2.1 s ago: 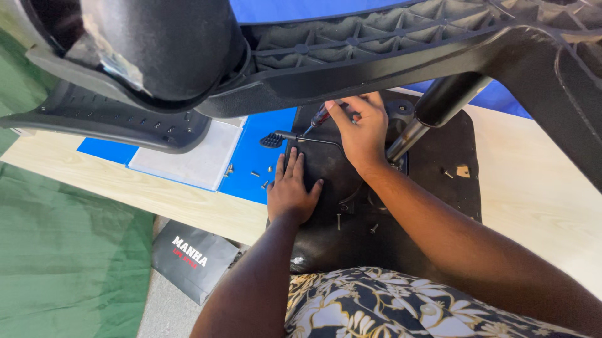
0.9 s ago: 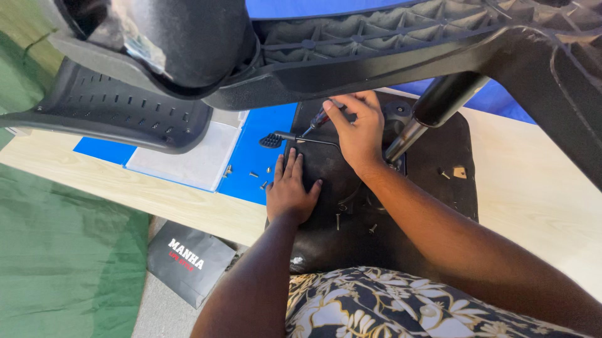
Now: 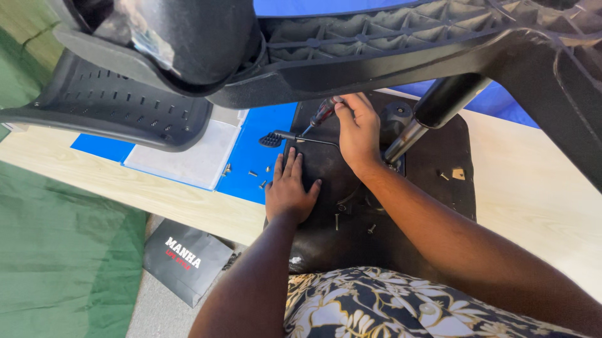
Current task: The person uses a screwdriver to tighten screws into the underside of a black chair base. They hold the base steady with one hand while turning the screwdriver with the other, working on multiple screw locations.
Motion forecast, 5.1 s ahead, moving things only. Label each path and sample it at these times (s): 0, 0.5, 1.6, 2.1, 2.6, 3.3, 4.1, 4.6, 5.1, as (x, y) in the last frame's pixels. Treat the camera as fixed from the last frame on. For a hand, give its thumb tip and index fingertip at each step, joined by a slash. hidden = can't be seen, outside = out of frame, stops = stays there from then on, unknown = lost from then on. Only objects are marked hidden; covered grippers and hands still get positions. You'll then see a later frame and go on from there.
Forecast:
right hand: (338, 103)/(334, 100) (335, 102)/(335, 98) (332, 103)/(328, 96) (331, 102)/(329, 98) (332, 103)/(330, 95) (328, 103)/(330, 95) (332, 102)/(333, 93) (328, 103)/(331, 95) (324, 108)/(329, 97)

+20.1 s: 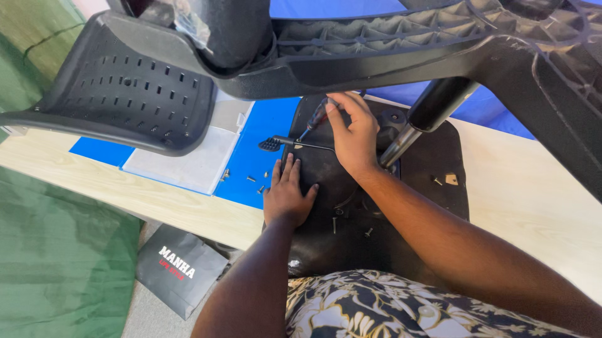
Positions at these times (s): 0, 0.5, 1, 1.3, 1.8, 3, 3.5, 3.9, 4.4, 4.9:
right hand: (328, 106)/(330, 94) (324, 109)/(329, 96) (325, 108)/(328, 98) (321, 108)/(326, 98) (318, 111)/(320, 98) (319, 110)/(321, 97) (317, 109)/(320, 98) (316, 110)/(319, 96) (316, 106)/(321, 101) (315, 105)/(320, 102)

